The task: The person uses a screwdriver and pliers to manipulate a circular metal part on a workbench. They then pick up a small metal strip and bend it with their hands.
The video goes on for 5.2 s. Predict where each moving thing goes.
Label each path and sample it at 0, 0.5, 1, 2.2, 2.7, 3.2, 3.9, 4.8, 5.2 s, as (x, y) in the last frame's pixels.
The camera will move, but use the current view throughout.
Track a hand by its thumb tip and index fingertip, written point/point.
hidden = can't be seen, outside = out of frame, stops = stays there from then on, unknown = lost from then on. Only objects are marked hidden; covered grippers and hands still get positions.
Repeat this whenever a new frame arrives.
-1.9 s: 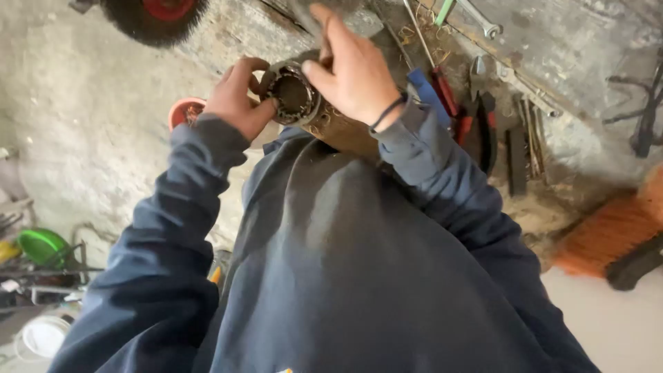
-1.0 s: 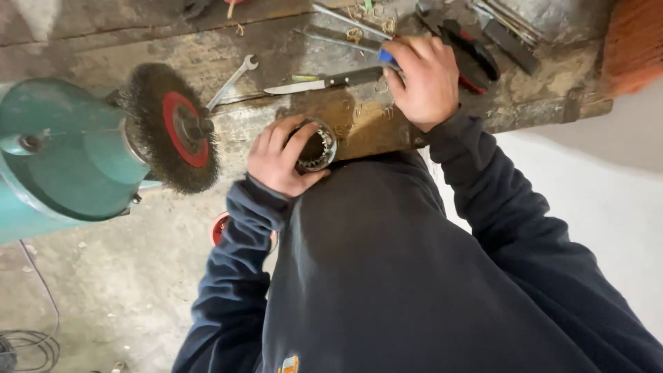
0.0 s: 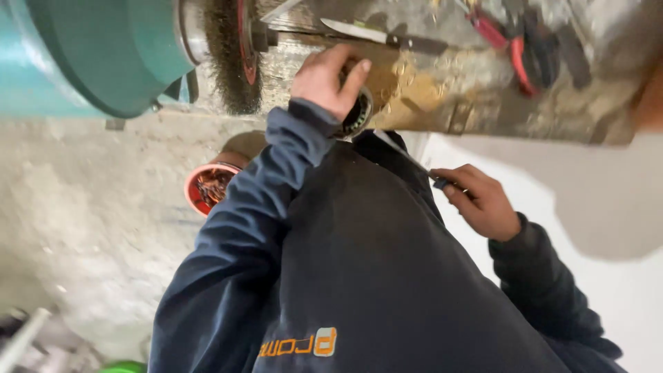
round metal motor stator: (353, 109) (347, 110) (350, 112) (363, 114) (362, 110) (375, 105) (359, 103) (366, 97) (351, 98)
blue-handled screwdriver: (427, 172) (398, 168) (384, 162) (350, 158) (354, 162) (340, 173) (337, 157) (327, 147) (341, 160)
left hand: (364, 64)/(354, 60) (367, 68)/(355, 63) (370, 62)/(356, 68) (378, 69)/(368, 68) (392, 62)/(369, 64) (392, 60)/(381, 62) (386, 56)/(371, 53) (389, 54)/(378, 53) (380, 41)/(367, 39)
right hand: (447, 189)/(436, 174) (416, 193)/(409, 173) (409, 191)/(404, 170) (383, 169)/(385, 167) (389, 177)/(389, 177) (368, 175)/(374, 169) (372, 171)/(375, 166) (364, 160)/(364, 154) (377, 187)/(377, 166)

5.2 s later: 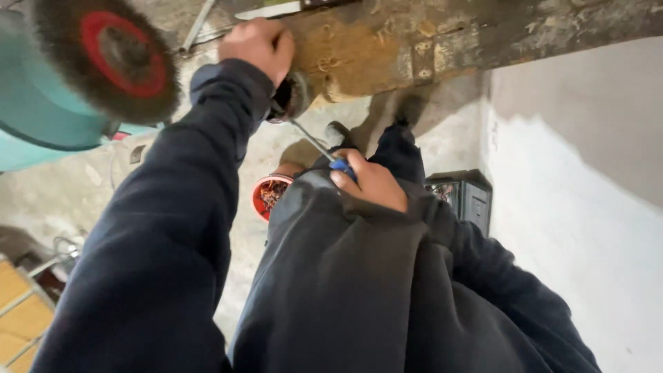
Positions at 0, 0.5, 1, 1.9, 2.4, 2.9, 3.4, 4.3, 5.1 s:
round metal motor stator: (289, 96) (286, 93) (280, 90) (290, 100) (294, 108) (302, 91) (301, 93) (301, 89) (268, 101)
blue-handled screwdriver: (328, 155) (340, 147) (347, 143) (338, 144) (339, 144) (353, 139) (340, 131) (383, 124) (363, 28)
left hand: (289, 34)/(284, 36) (288, 25)/(278, 39) (284, 24)/(286, 36) (305, 45)/(291, 50) (310, 54)/(298, 58) (316, 35)/(306, 38) (317, 38)/(300, 44) (300, 19)/(296, 26) (300, 127)/(219, 70)
right hand: (334, 174)/(339, 153) (333, 177)/(335, 144) (344, 171)/(352, 150) (345, 156)/(348, 141) (340, 152)/(339, 134) (356, 162)/(372, 156) (341, 147)/(346, 135) (383, 151)/(392, 143) (353, 77)/(360, 61)

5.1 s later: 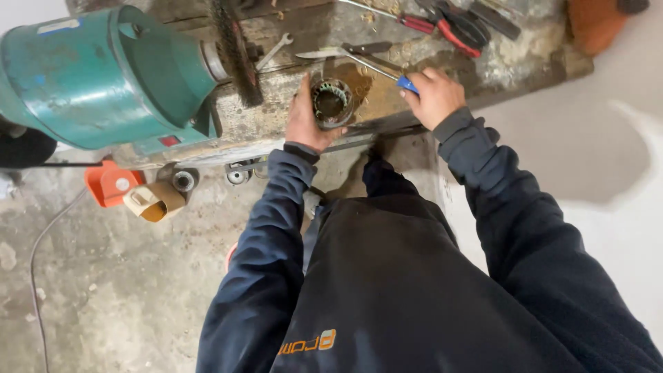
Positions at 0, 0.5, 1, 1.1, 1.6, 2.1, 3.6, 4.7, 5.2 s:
round metal motor stator: (330, 104) (353, 95) (372, 103) (371, 105) (363, 129) (357, 124) (354, 112) (335, 103) (340, 109)
blue-handled screwdriver: (392, 77) (384, 81) (381, 74) (380, 73) (377, 67) stops
red and black pliers: (454, 25) (454, 25) (454, 25) (454, 25) (454, 25) (454, 25) (454, 25) (482, 20) (404, 120)
left hand: (346, 131)/(302, 71) (374, 110)/(321, 79) (392, 120)/(337, 81) (391, 118)/(334, 82) (378, 147)/(349, 94) (366, 140)/(339, 90) (354, 110)/(355, 95) (361, 128)/(314, 91) (350, 136)/(328, 83)
right hand: (403, 93)/(410, 83) (402, 85)/(398, 68) (389, 122)/(377, 100) (388, 121)/(386, 96) (386, 145)/(390, 133) (381, 137)/(388, 126) (387, 122)/(376, 108) outside/(471, 1) (425, 120)/(414, 92)

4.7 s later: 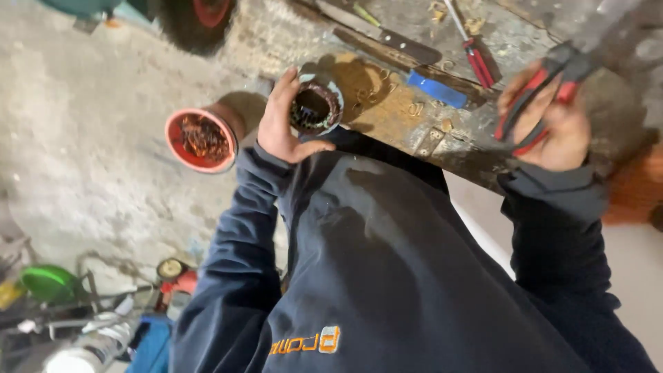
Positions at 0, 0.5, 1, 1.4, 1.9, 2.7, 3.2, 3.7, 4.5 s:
red and black pliers: (541, 95) (391, 149) (360, 147) (358, 146) (352, 150) (349, 148) (339, 144) (347, 146) (351, 148)
left hand: (332, 146)/(293, 82) (320, 143)/(314, 80) (316, 132)/(312, 73) (316, 136)/(314, 76) (312, 135)/(318, 74) (312, 131)/(322, 69) (309, 129)/(320, 66) (300, 126)/(310, 62) (299, 129)/(312, 65)
right hand: (559, 101)/(540, 75) (405, 171)/(412, 136) (373, 163)/(384, 137) (369, 164)/(383, 140) (354, 165)/(368, 143) (355, 163)/(371, 140) (340, 158)/(357, 138) (360, 162)/(377, 136) (359, 163)/(383, 138)

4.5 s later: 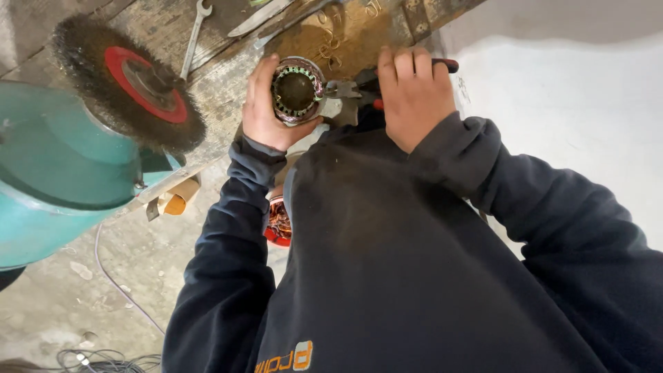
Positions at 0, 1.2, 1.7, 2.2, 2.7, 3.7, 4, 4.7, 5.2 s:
red and black pliers: (368, 89) (355, 96) (363, 92) (363, 99) (364, 86) (349, 99) (354, 87) (359, 90) (352, 94)
left hand: (317, 119)/(273, 57) (318, 118)/(274, 53) (317, 120)/(273, 54) (306, 126)/(278, 55) stops
right hand: (389, 94)/(387, 47) (373, 109)/(374, 92) (384, 93)/(384, 76) (381, 111)/(379, 69) (386, 83)/(383, 51) (369, 110)/(364, 85) (377, 80)/(371, 44) (375, 94)/(364, 55) (368, 111)/(367, 91)

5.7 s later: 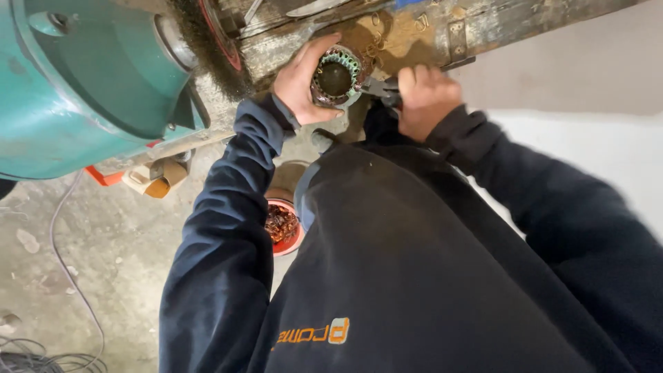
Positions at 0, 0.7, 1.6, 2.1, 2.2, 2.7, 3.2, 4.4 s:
round metal motor stator: (336, 78) (336, 86) (334, 99) (339, 89) (339, 88) (341, 101) (339, 95) (343, 100)
red and black pliers: (391, 92) (412, 137) (400, 73) (400, 80) (400, 78) (396, 111) (394, 99) (398, 102)
left hand: (338, 114)/(334, 37) (363, 101)/(304, 66) (353, 127)/(319, 64) (350, 126)/(340, 51) (346, 122)/(341, 51) (342, 129)/(352, 67) stops
right hand: (400, 109)/(405, 91) (412, 166)/(410, 127) (420, 69)/(403, 39) (421, 79)/(411, 41) (419, 72)/(411, 36) (406, 117)/(411, 102) (412, 103)/(410, 72) (418, 97)/(417, 62)

